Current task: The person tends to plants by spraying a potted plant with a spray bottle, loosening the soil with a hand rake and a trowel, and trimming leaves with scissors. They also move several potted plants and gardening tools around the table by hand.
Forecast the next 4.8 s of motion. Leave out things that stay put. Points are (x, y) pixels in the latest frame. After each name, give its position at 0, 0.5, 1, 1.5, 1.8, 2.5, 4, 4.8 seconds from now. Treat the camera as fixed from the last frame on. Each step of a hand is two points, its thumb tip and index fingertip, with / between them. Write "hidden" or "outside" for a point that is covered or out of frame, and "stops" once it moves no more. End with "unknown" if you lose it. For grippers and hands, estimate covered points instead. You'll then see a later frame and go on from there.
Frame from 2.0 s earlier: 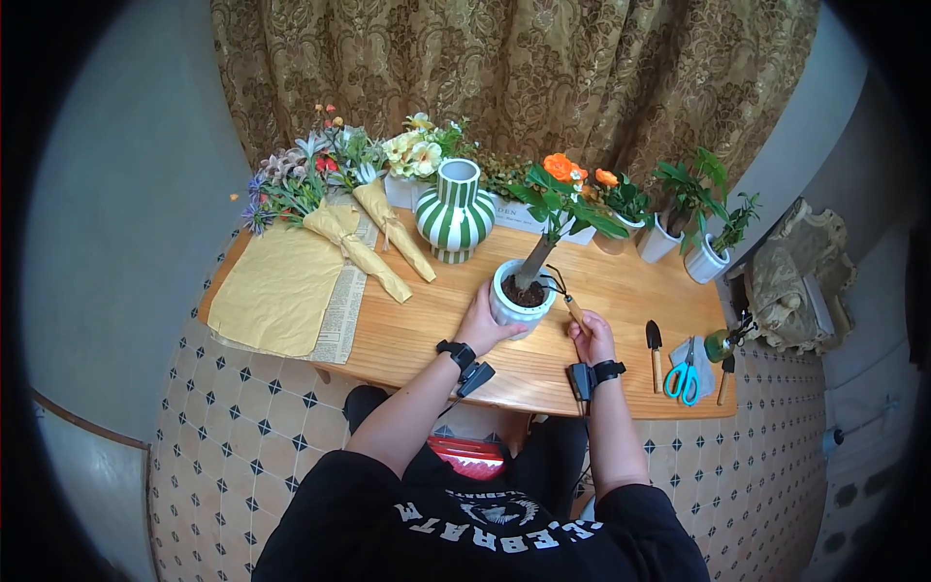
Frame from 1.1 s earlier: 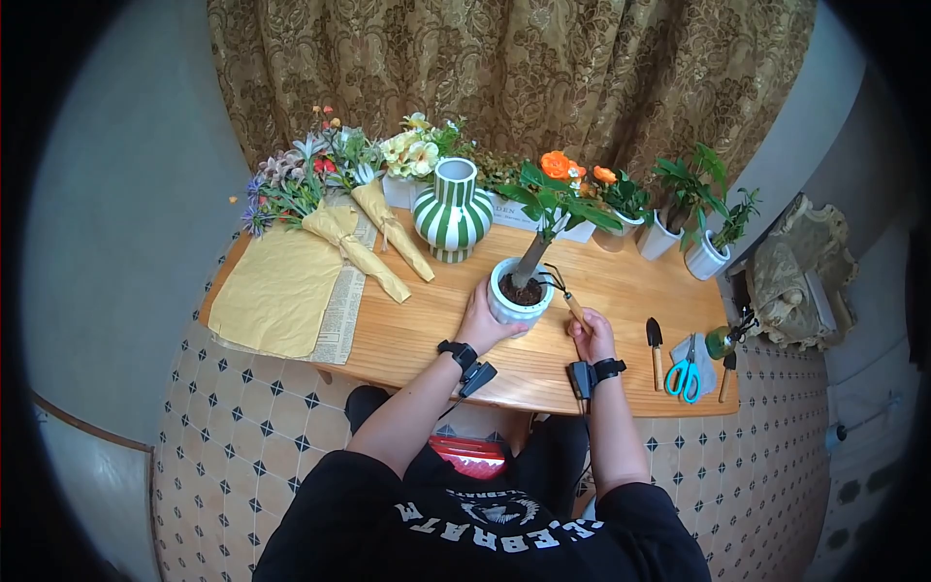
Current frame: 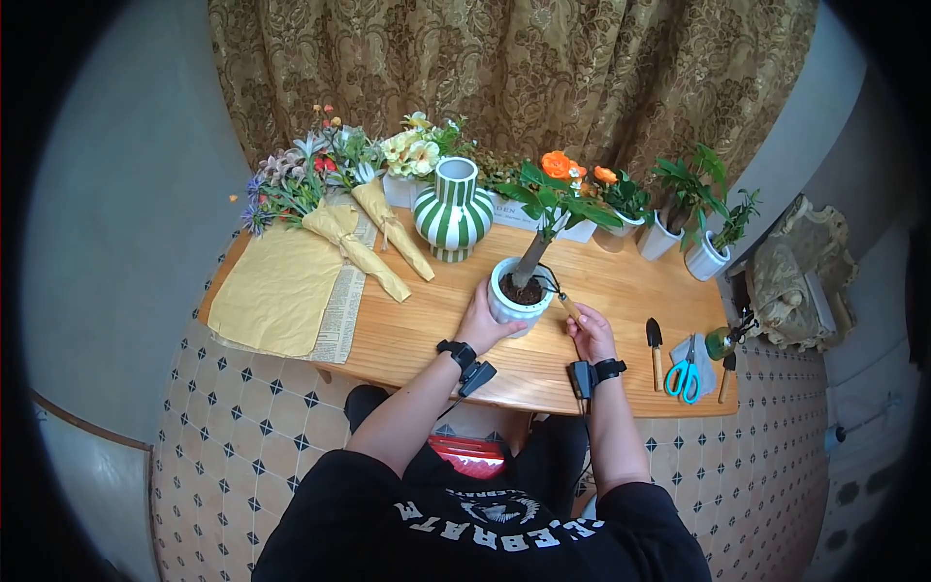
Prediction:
hand rake with wooden handle: (564, 298) (567, 298) (571, 295) (575, 288) (595, 313) (587, 325) (592, 303) (592, 303)
black trowel with wooden handle: (656, 351) (656, 351) (656, 351) (656, 351) (656, 351) (656, 351) (666, 338) (607, 264)
right hand: (580, 315)/(573, 304) (585, 314)/(578, 306) (594, 311)/(582, 305) (603, 309)/(592, 299) (622, 329)/(622, 321) (622, 345)/(622, 338) (675, 355)/(676, 360) (652, 246)/(642, 244)

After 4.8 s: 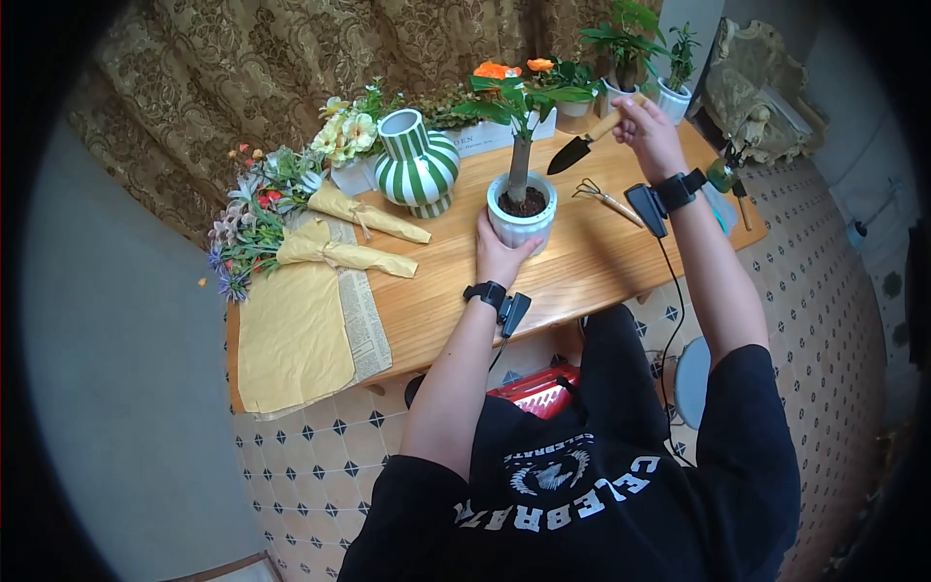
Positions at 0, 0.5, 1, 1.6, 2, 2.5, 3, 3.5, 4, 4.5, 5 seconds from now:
black trowel with wooden handle: (592, 137) (564, 145) (557, 155) (556, 160) (547, 160) (546, 159) (567, 158) (566, 165) (580, 154) (586, 235) (591, 186)
left hand: (538, 241)/(489, 205) (540, 240)/(494, 206) (541, 241)/(495, 208) (540, 240)/(494, 208) (539, 240)/(491, 206) (531, 223)/(489, 201) (528, 221)/(485, 179) (516, 228)/(495, 193) (504, 222)/(499, 187) (492, 216)/(498, 188) (495, 219)/(499, 189)
right hand: (626, 101)/(615, 103) (580, 106)/(576, 113) (596, 127)/(584, 131) (592, 130)/(581, 134) (580, 138)/(568, 141) (583, 139)/(567, 140) (598, 129)/(583, 133) (593, 131)/(581, 137) (616, 144)/(606, 133) (620, 248)/(614, 232) (625, 218)/(622, 196)

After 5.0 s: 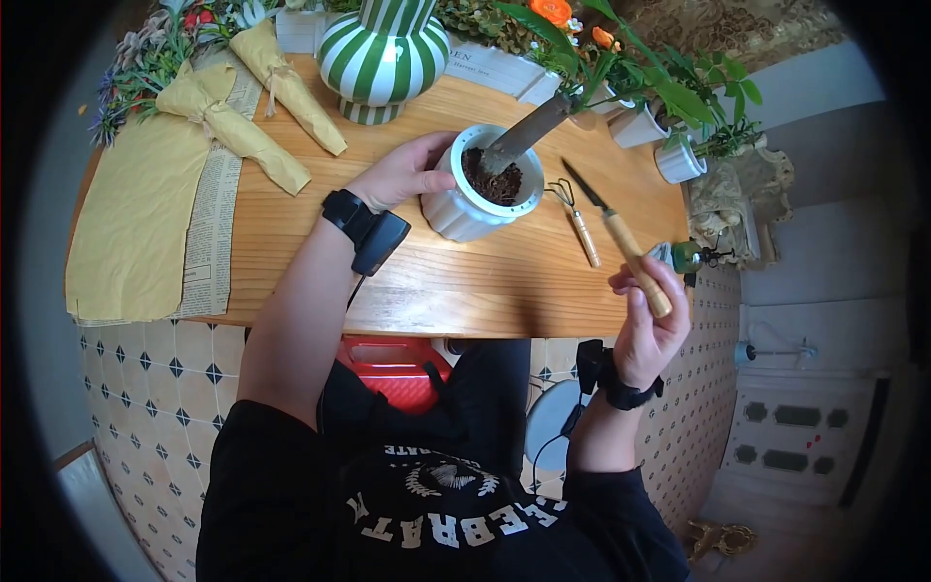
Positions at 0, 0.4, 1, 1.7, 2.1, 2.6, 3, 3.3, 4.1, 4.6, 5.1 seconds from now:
black trowel with wooden handle: (614, 224) (566, 243) (549, 251) (550, 237) (544, 245) (541, 242) (560, 241) (574, 240) (576, 236) (556, 237) (554, 237)
right hand: (629, 289)/(643, 263) (590, 308)/(590, 281) (553, 327)/(547, 307) (562, 313)/(548, 296) (553, 310)/(536, 295) (551, 311)/(540, 295) (575, 315)/(580, 284) (609, 293)/(611, 258) (631, 273)/(625, 249) (605, 281)/(597, 255) (598, 274)/(593, 251)

